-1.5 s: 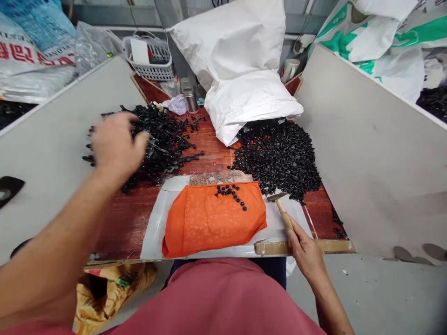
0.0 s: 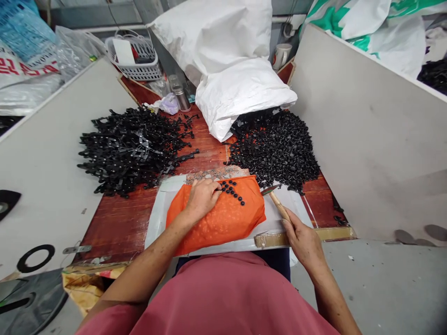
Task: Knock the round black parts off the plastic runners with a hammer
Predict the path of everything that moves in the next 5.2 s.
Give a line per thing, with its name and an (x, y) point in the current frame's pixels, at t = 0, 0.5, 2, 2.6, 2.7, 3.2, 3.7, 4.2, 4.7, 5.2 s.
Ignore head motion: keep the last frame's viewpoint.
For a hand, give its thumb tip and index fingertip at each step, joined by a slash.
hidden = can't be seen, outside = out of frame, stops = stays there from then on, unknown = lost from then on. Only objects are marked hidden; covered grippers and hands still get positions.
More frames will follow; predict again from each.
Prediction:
small wooden-handled hammer: (279, 207) (281, 209) (277, 208) (277, 209) (277, 209) (278, 207) (283, 208) (232, 199) (233, 200) (242, 201)
black branched plastic runner: hidden hidden hidden (262, 134) (263, 133) (224, 190) (202, 220) (230, 222) (223, 242) (228, 238)
left hand: (218, 191)/(219, 192) (223, 190)/(222, 191) (254, 157)/(255, 159) (263, 139)/(263, 139) (269, 137)/(264, 139) (228, 185)/(217, 183) (202, 212)/(201, 207) (227, 225)/(228, 226) (232, 240)/(242, 229) (226, 244)/(236, 215)
right hand: (285, 220)/(283, 207) (285, 220)/(283, 207) (286, 222)/(281, 209) (284, 222)/(280, 208) (284, 223)/(281, 208) (286, 221)/(282, 208) (285, 221)/(284, 211) (230, 219)/(228, 213) (230, 214)/(226, 210) (238, 216)/(236, 212)

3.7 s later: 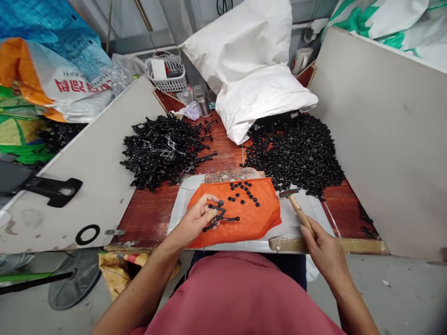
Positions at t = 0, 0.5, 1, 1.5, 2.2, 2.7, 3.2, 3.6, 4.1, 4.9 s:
small wooden-handled hammer: (300, 213) (249, 198) (250, 198) (259, 200) (286, 211) (275, 225) (275, 225) (274, 225) (271, 221) (242, 205)
black branched plastic runner: (219, 215) (246, 220) (239, 237) (244, 235) (211, 209) (224, 203) (225, 205) stops
left hand: (220, 208)/(219, 203) (242, 223)/(243, 225) (248, 236)/(258, 227) (242, 240)/(252, 214) (217, 200)/(219, 205) (223, 196)/(222, 199) (225, 198)/(224, 200) (226, 197)/(224, 200) (225, 199)/(225, 200) (223, 199)/(223, 199)
right hand: (303, 227)/(301, 217) (246, 216)/(245, 211) (247, 210)/(243, 208) (254, 214)/(252, 210) (280, 224)/(278, 217) (281, 244)/(274, 237) (280, 243)/(273, 237) (280, 243)/(273, 237) (279, 239)/(272, 224) (256, 221)/(248, 203)

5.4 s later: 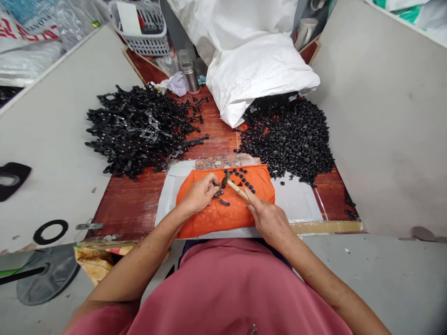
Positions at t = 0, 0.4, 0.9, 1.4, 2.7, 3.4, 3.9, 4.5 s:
small wooden-handled hammer: (240, 192) (261, 196) (274, 206) (276, 206) (275, 207) (252, 184) (246, 189) (259, 186)
black branched plastic runner: (219, 195) (216, 196) (214, 189) (220, 183) (221, 180) (220, 181) (224, 180) (221, 186)
left hand: (218, 190)/(216, 189) (218, 205)/(227, 195) (212, 197)/(219, 190) (218, 185)/(218, 188) (226, 184)/(224, 186) (225, 186)/(224, 186) (223, 185)/(224, 186) (223, 194)/(224, 188)
right hand: (252, 207)/(245, 187) (268, 209)/(262, 190) (280, 221)/(275, 203) (281, 221)/(276, 204) (280, 222)/(276, 206) (261, 203)/(255, 183) (260, 203)/(250, 185) (269, 203)/(263, 183)

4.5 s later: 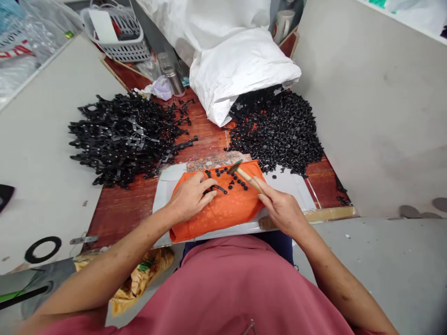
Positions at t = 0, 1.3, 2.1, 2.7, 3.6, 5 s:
small wooden-handled hammer: (249, 181) (256, 203) (257, 200) (250, 189) (254, 187) (283, 193)
black branched plastic runner: (213, 185) (218, 189) (218, 189) (218, 190) (222, 190) (138, 123)
left hand: (215, 192)/(216, 187) (223, 189)/(217, 188) (224, 189)/(217, 190) (224, 190)/(217, 190) (218, 188)/(215, 191) (130, 120)/(130, 122)
right hand: (261, 196)/(253, 178) (270, 220)/(260, 201) (270, 217)/(261, 198) (262, 207)/(254, 187) (269, 206)/(261, 182) (290, 208)/(285, 193)

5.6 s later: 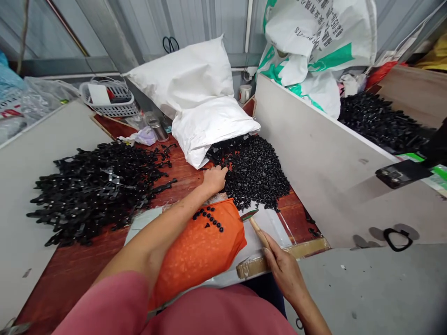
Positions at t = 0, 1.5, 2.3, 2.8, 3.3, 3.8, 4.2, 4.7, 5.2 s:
small wooden-handled hammer: (260, 233) (260, 231) (260, 232) (260, 233) (261, 233) (260, 233) (226, 223) (208, 218) (209, 220)
black branched plastic runner: hidden (185, 250) (180, 237) (187, 219) (188, 219) (188, 219) (187, 220) (187, 221) (177, 227)
left hand: (225, 180)/(228, 176) (186, 247)/(185, 244) (181, 232)/(180, 240) (186, 213)/(182, 225) (185, 215)/(183, 225) (186, 215)/(183, 226) (186, 216)/(182, 228) (186, 218)/(182, 229) (157, 220)/(161, 218)
right hand: (267, 248)/(260, 230) (263, 248)/(262, 233) (264, 248)/(261, 233) (263, 248)/(262, 234) (263, 248)/(262, 234) (263, 248)/(262, 234) (239, 241)/(232, 222) (222, 233)/(214, 215) (222, 232)/(214, 216)

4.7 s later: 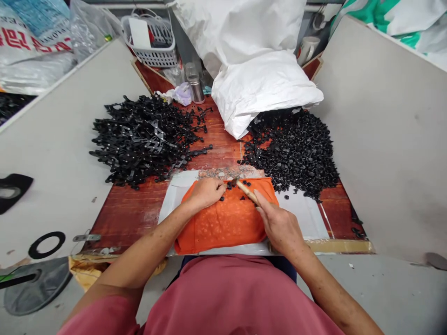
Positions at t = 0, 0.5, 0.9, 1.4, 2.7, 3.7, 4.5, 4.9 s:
small wooden-handled hammer: (247, 192) (247, 193) (246, 194) (267, 202) (257, 186) (242, 191) (251, 197) (277, 203)
black branched plastic runner: (224, 189) (216, 193) (220, 186) (215, 185) (226, 189) hidden (222, 193) (222, 192)
left hand: (223, 186)/(218, 195) (200, 182)/(201, 181) (221, 185)/(219, 180) (211, 181)/(211, 185) (224, 184)/(223, 190) unknown
right hand: (262, 209)/(254, 190) (259, 208)/(252, 191) (257, 210)/(252, 193) (279, 220)/(272, 202) (267, 203)/(260, 183) (252, 204)/(246, 186) (264, 214)/(256, 194) (285, 219)/(279, 201)

